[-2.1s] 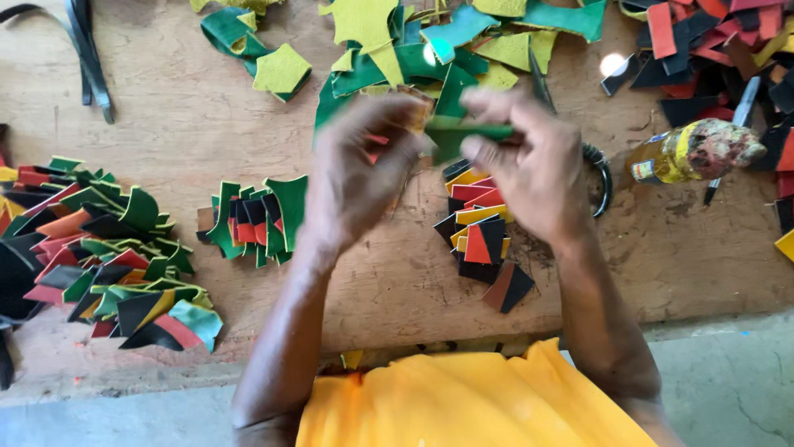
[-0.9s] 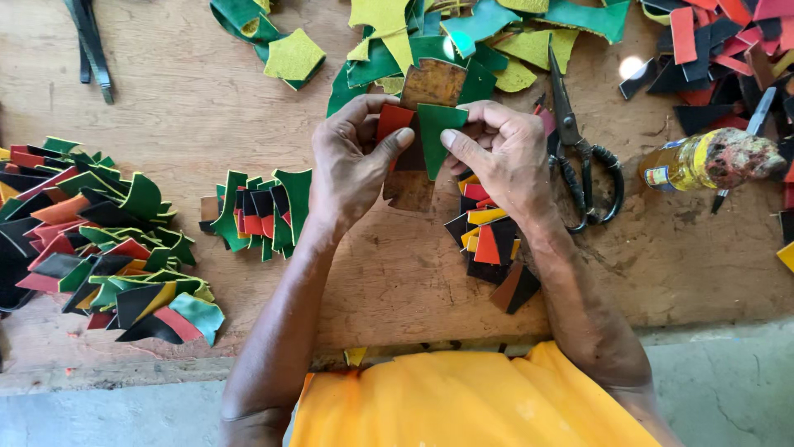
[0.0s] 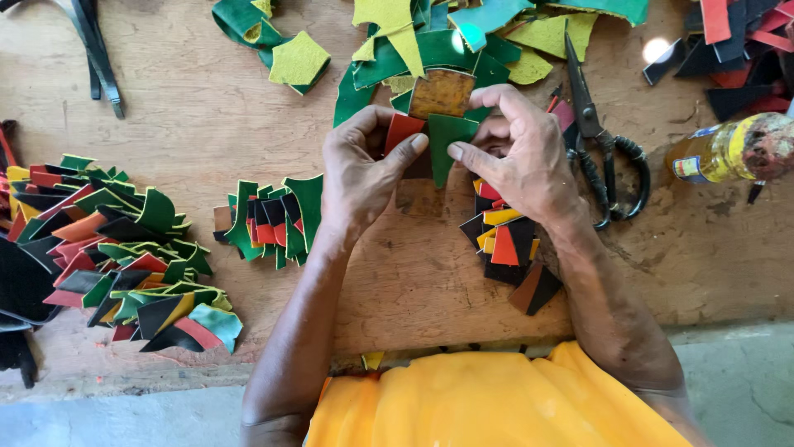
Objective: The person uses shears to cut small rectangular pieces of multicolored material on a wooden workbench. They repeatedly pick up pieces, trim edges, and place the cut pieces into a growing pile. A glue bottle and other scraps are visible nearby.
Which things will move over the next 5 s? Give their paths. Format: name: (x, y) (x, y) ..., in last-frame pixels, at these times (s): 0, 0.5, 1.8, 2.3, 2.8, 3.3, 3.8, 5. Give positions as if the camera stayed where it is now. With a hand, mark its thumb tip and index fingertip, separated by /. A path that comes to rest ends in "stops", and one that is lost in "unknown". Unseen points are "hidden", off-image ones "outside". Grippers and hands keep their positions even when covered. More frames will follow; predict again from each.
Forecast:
green triangular leather piece: (448, 142) (454, 145) (343, 215) (322, 209) stops
red and dark brown leather piece: (407, 139) (415, 145) (322, 195) (297, 198) (298, 208) stops
red and black leather piece: (512, 243) (512, 243) (512, 243) (512, 243) (512, 243) (510, 238) (508, 216) (457, 151)
left hand: (423, 140)/(414, 128) (434, 145)/(418, 115) (318, 209)/(304, 181) (309, 218)/(287, 179) (417, 204)/(408, 174) (444, 177)/(404, 105) (434, 148)/(412, 108) (423, 149)/(384, 122)
right hand: (455, 150)/(472, 102) (464, 150)/(468, 111) (353, 203)/(333, 184) (318, 189)/(287, 159) (458, 138)/(450, 130) (502, 268)/(506, 214) (519, 201)/(522, 183) (477, 145)/(480, 121)

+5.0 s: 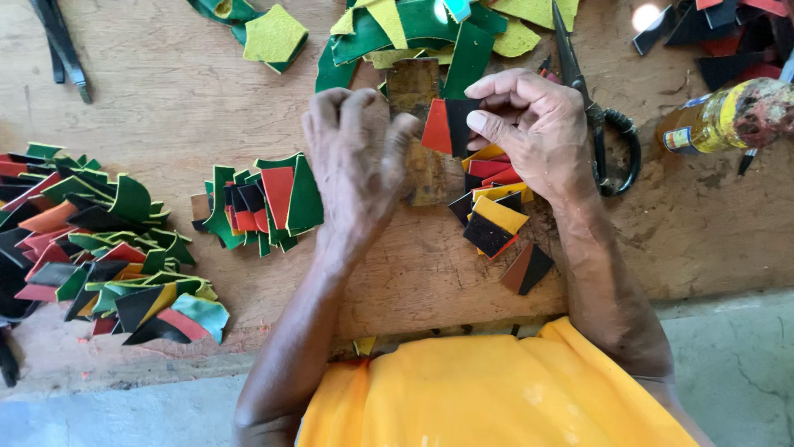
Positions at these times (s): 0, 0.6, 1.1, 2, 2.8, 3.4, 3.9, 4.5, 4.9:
stained brown rectangular template: (418, 130) (437, 120) (432, 119) (448, 122) (453, 117) (451, 118) (450, 122) (452, 126) (379, 92)
red and black leather piece: (449, 127) (445, 127) (422, 119) (436, 127) (441, 126) (439, 127) (439, 129) (440, 134) (370, 107)
left hand: (413, 123)/(371, 95) (419, 120)/(425, 86) (423, 128)/(416, 95) (423, 126)/(428, 103) (428, 129)/(428, 100) (437, 141)/(431, 102) (438, 139)/(433, 105) (434, 136)/(432, 105) (373, 101)/(361, 79)
right hand: (469, 118)/(472, 91) (466, 115)/(468, 90) (479, 83)/(479, 53) (459, 114)/(479, 65) (461, 108)/(475, 77) (463, 105)/(471, 81) (481, 84)/(477, 85) (462, 123)/(469, 85) (564, 42)/(571, 22)

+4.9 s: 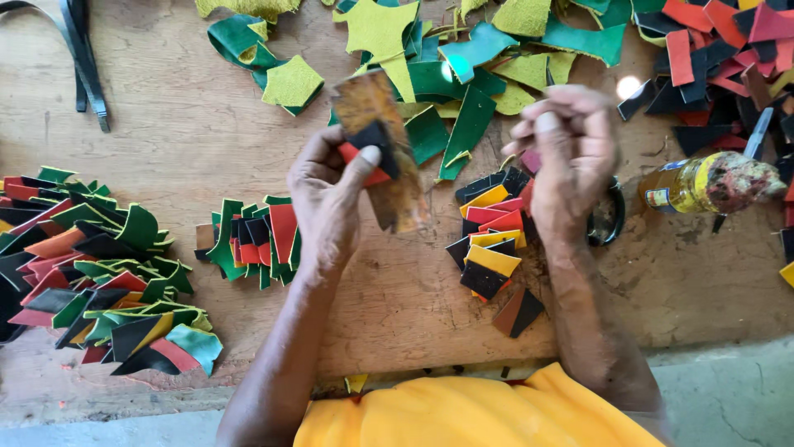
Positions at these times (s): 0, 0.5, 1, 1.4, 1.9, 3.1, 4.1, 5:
stained brown rectangular template: (380, 150) (372, 147) (433, 196) (364, 143) (384, 152) (390, 150) (403, 157) (417, 178)
red and black leather piece: (368, 155) (358, 151) (420, 191) (352, 146) (373, 154) (379, 152) (389, 158) (404, 179)
green leather scrap with yellow back: (475, 48) (475, 48) (475, 48) (475, 48) (475, 48) (471, 77) (465, 124) (485, 186)
left hand: (372, 152)/(362, 132) (365, 150)/(348, 127) (426, 189)/(424, 167) (354, 149)/(338, 130) (378, 153)/(365, 132) (386, 153)/(372, 132) (396, 157)/(387, 134) (414, 174)/(403, 149)
right hand: (546, 113)/(552, 97) (455, 180)/(466, 153) (468, 162)/(481, 146) (469, 162)/(482, 151) (467, 159)/(480, 150) (472, 122)/(493, 106) (487, 152)/(509, 112) (473, 166)/(463, 149)

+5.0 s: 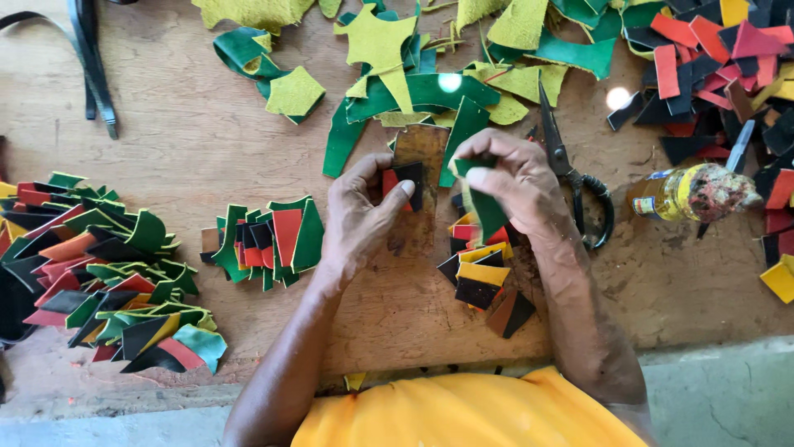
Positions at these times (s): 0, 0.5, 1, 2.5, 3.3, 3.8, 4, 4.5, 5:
green leather scrap with yellow back: (480, 196) (450, 166) (451, 158) (435, 168) (439, 160) stops
right hand: (470, 177)/(460, 160) (452, 177)/(461, 128) (456, 165)/(465, 125) (445, 171)/(454, 140) (454, 160)/(461, 130) stops

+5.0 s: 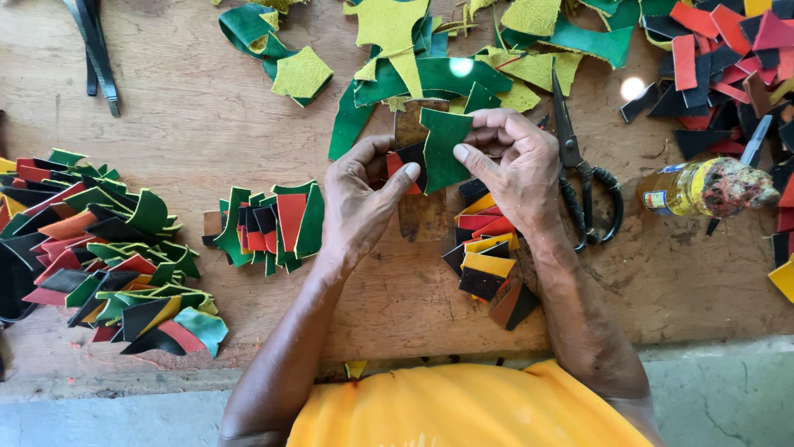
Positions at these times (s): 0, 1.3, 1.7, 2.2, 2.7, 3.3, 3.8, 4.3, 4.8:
stained brown rectangular template: (423, 169) (421, 193) stops
red and black leather piece: (406, 168) hidden (411, 215) stops
green leather scrap with yellow back: (445, 148) (431, 166) (418, 121) stops
large shears with black wrapped handles: (571, 154) (607, 177) (512, 243) (478, 249) (476, 239) (477, 241) (478, 244) (478, 241) (474, 238)
left hand: (416, 166)/(407, 137) (427, 177)/(406, 162) (421, 153)/(414, 114) (441, 162)/(427, 91) (436, 168)/(417, 91) (432, 170)/(414, 95) (435, 172)/(421, 98) (437, 166)/(425, 95) (434, 171)/(418, 92)
right hand: (460, 150)/(471, 121) (584, 229)/(598, 203) (486, 308)/(484, 253) (452, 305)/(466, 270) (454, 279)/(472, 268) (453, 275)/(475, 263) (453, 282)/(472, 266) (460, 276)/(470, 270) (455, 274)/(472, 268)

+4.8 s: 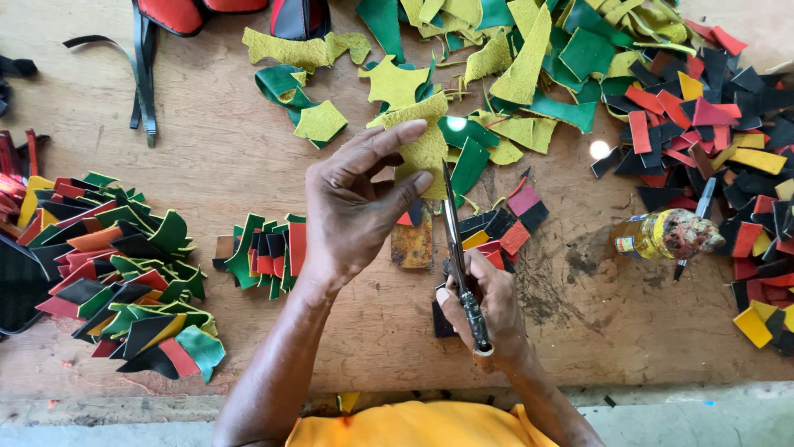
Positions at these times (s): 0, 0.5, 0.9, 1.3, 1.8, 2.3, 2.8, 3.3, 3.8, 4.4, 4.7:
stained brown rectangular template: (412, 226) (412, 226) (412, 226) (412, 226) (412, 226) (412, 226) (412, 226) (412, 226) (416, 200) (417, 218) (414, 221)
red and black leather piece: (409, 215) (409, 215) (409, 215) (409, 215) (409, 215) (409, 215) (409, 215) (401, 213) (398, 203) (396, 217) (395, 219)
green leather scrap with yellow back: (422, 145) (429, 155) (428, 157) (440, 165) (438, 167) (462, 192) (427, 212) (447, 189) (429, 210) (427, 219) (425, 219)
large shears with black wrapped handles: (457, 258) (462, 252) (461, 249) (468, 236) (465, 234) (484, 231) (522, 188) (519, 197) stops
left hand: (428, 181)/(420, 122) (438, 191)/(432, 131) (438, 193)/(433, 133) (449, 204)/(444, 144) (444, 205)/(440, 146) (468, 221)/(471, 170) (413, 199)/(421, 212) (406, 223)/(382, 198) (404, 205)/(400, 182) (412, 211)/(407, 196) (410, 213)/(405, 198)
right hand: (440, 290)/(455, 285) (441, 280)/(452, 273) (443, 281)/(453, 277) (439, 271)/(452, 261) (442, 265)/(455, 265) (457, 257)/(463, 254) (508, 226)/(531, 195) (458, 203)/(458, 187) (442, 220)/(441, 203) (438, 220)/(440, 207) (454, 206)/(441, 198)

